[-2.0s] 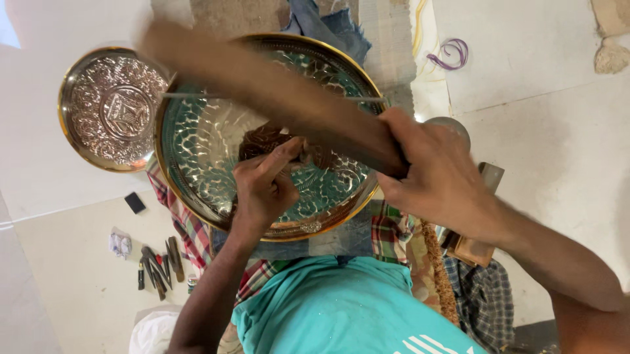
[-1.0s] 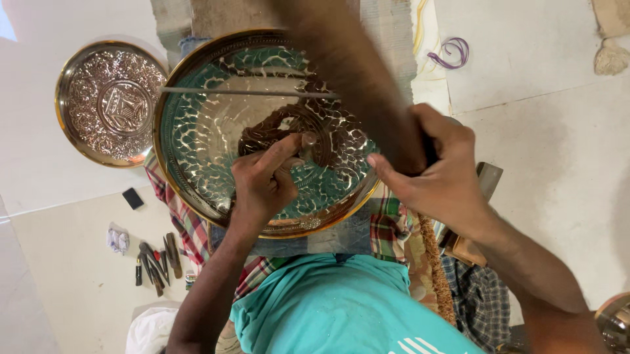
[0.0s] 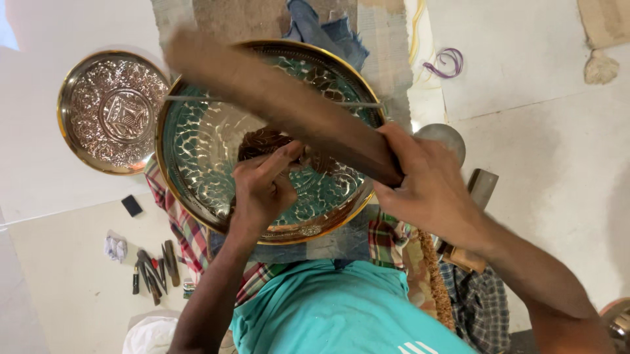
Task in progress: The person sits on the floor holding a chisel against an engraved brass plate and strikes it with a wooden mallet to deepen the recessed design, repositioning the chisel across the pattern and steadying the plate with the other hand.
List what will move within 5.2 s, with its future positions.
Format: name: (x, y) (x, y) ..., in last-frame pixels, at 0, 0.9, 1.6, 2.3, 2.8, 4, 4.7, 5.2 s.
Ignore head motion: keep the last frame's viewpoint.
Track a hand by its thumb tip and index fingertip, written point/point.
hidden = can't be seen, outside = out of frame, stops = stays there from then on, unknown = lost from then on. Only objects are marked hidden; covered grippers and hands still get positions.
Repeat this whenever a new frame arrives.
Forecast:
wooden mallet: (287, 108) (348, 118) (488, 231) (468, 201) (432, 200) (389, 176) (306, 83) (295, 111)
small metal chisel: (300, 155) (324, 152) (177, 179) (166, 194) (169, 201) (316, 125) (311, 137) (311, 145)
left hand: (276, 165)/(299, 141) (285, 173)/(316, 140) (213, 187)/(188, 167) (196, 206)/(171, 186) (193, 209)/(167, 190) (291, 153)/(309, 122) (289, 157)/(303, 132) (298, 158)/(309, 135)
right hand: (379, 189)/(379, 144) (387, 193)/(397, 171) (375, 241)/(385, 243) (377, 227)/(389, 216) (370, 229)/(379, 221) (362, 232)/(375, 217) (373, 164)/(383, 120) (397, 169)/(390, 124)

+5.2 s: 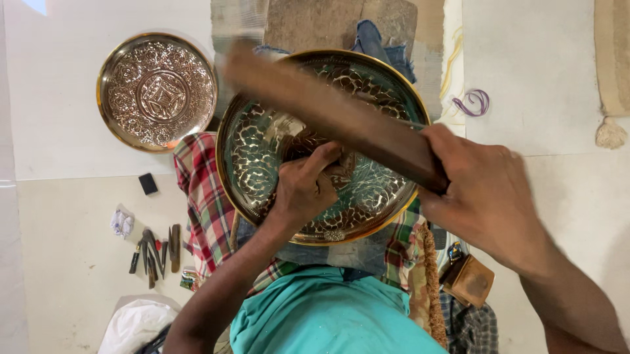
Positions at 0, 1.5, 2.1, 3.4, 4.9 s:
wooden mallet: (337, 120) (353, 125) (373, 127) (408, 159) (409, 170)
small metal chisel: (338, 155) (345, 154) (355, 152) (366, 158) (364, 160)
left hand: (322, 166)/(339, 146) (320, 171)/(346, 137) (320, 170)/(349, 138) (320, 172)/(358, 149) (321, 175)/(357, 150)
right hand: (424, 191)/(425, 148) (427, 198)/(432, 163) (433, 198)/(434, 168) (435, 229)/(440, 203) (430, 238)/(438, 219)

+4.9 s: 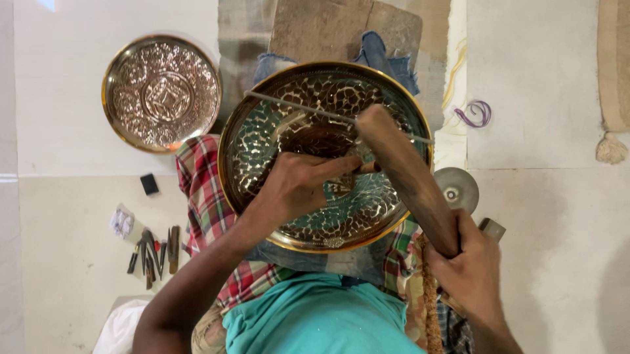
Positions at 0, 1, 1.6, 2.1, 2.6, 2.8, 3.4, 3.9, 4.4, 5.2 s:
wooden mallet: (409, 179) (415, 170) (397, 166) (384, 162) (400, 152) (442, 129) (375, 152) (400, 174) (457, 142) (406, 149)
small metal chisel: (365, 168) (364, 167) (364, 170) (357, 168) (359, 167) (350, 164) (327, 140) (349, 170) (349, 167) (343, 167)
left hand: (321, 181)/(358, 158) (319, 190)/(355, 156) (315, 189)/(354, 157) (314, 184)/(352, 152) (315, 184)/(350, 154) (311, 185)/(343, 153) (305, 159)/(332, 131) (306, 177)/(343, 156) (305, 176)/(344, 157) (297, 178)/(338, 158)
right hand: (429, 247)/(437, 229) (418, 236)/(426, 213) (410, 233)/(420, 213) (411, 236)/(418, 213) (409, 221)/(417, 203) (402, 209)/(416, 189) (393, 227)/(402, 203) (381, 242)/(398, 223) (402, 211)/(416, 198) (398, 227)/(411, 209)

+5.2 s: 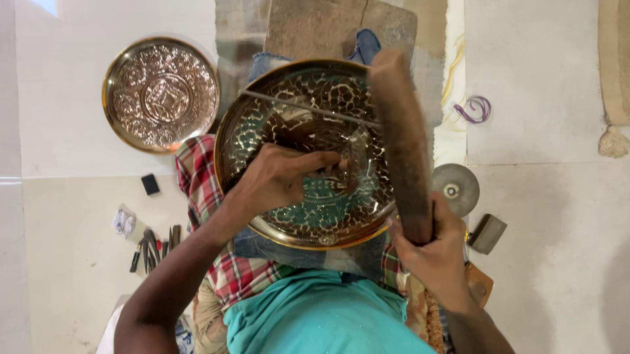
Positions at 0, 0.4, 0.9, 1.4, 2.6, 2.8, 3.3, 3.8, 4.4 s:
wooden mallet: (404, 146) (359, 149) (443, 109) (356, 136) (330, 136) (338, 130) (327, 137) (368, 97) (321, 133)
small metal chisel: (341, 164) (334, 161) (335, 159) (330, 160) (312, 163) (321, 158) (309, 161) (322, 154) (308, 163)
left hand: (296, 176)/(336, 155) (292, 177)/(331, 154) (291, 170)/(327, 151) (292, 177)/(326, 147) (288, 172)/(320, 147) stops
right hand: (397, 224)/(410, 205) (394, 224)/(401, 200) (393, 201)/(409, 182) (384, 211)/(399, 193) (392, 206)/(399, 186) (390, 206)/(404, 182) (388, 207)/(397, 175) (391, 190)/(403, 171) (384, 208)/(392, 175)

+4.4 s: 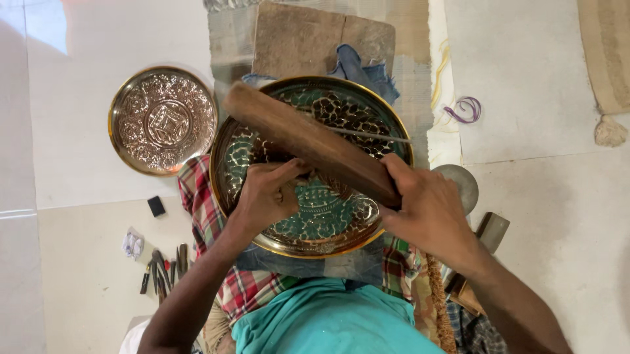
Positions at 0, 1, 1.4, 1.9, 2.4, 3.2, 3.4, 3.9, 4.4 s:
wooden mallet: (315, 145) (351, 99) (315, 144) (310, 138) (306, 138) (298, 138) (293, 137) (316, 131) (404, 219)
small metal chisel: (305, 174) (315, 165) (306, 172) (306, 171) (302, 171) (297, 171) (297, 170) (300, 156) (357, 154)
left hand: (288, 183)/(315, 157) (286, 180)/(313, 157) (286, 181)/(313, 152) (286, 183)/(306, 154) (289, 177)/(305, 154) (285, 178)/(300, 159) (284, 170)/(301, 151) (286, 160)/(298, 145) (330, 170)/(358, 145)
right hand: (382, 213)/(387, 180) (382, 183)/(392, 160) (387, 206)/(390, 173) (380, 204)/(385, 165) (389, 199)/(390, 164) (383, 201)/(386, 163) (384, 196)/(384, 158) (386, 203)/(390, 162) (379, 271)/(393, 251)

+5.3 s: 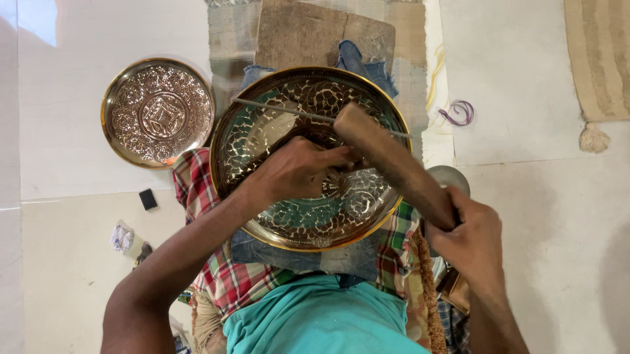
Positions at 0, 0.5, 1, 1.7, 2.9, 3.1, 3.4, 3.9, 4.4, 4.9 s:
wooden mallet: (398, 165) (452, 162) (401, 174) (414, 187) (456, 230) (447, 227) (426, 224) (393, 209) (395, 207) (401, 212)
small metal chisel: (353, 163) (363, 166) (362, 168) (366, 172) (367, 180) (368, 181) (368, 182) (363, 183) (363, 188) (364, 191)
left hand: (324, 171)/(360, 157) (325, 168)/(365, 157) (324, 171)/(364, 161) (323, 177)/(374, 169) (319, 170)/(374, 172) (321, 171)/(374, 173) (325, 170)/(375, 173) (323, 170)/(379, 178) (329, 170)/(375, 180) (334, 177)/(372, 187)
right hand: (430, 216)/(437, 199) (419, 216)/(428, 207) (408, 228)/(417, 222) (399, 235)/(408, 228) (393, 234)/(399, 231) (397, 232)/(405, 235) (392, 241)/(401, 234) (390, 232)/(399, 235) (389, 233)/(396, 232) (391, 229)/(411, 226)

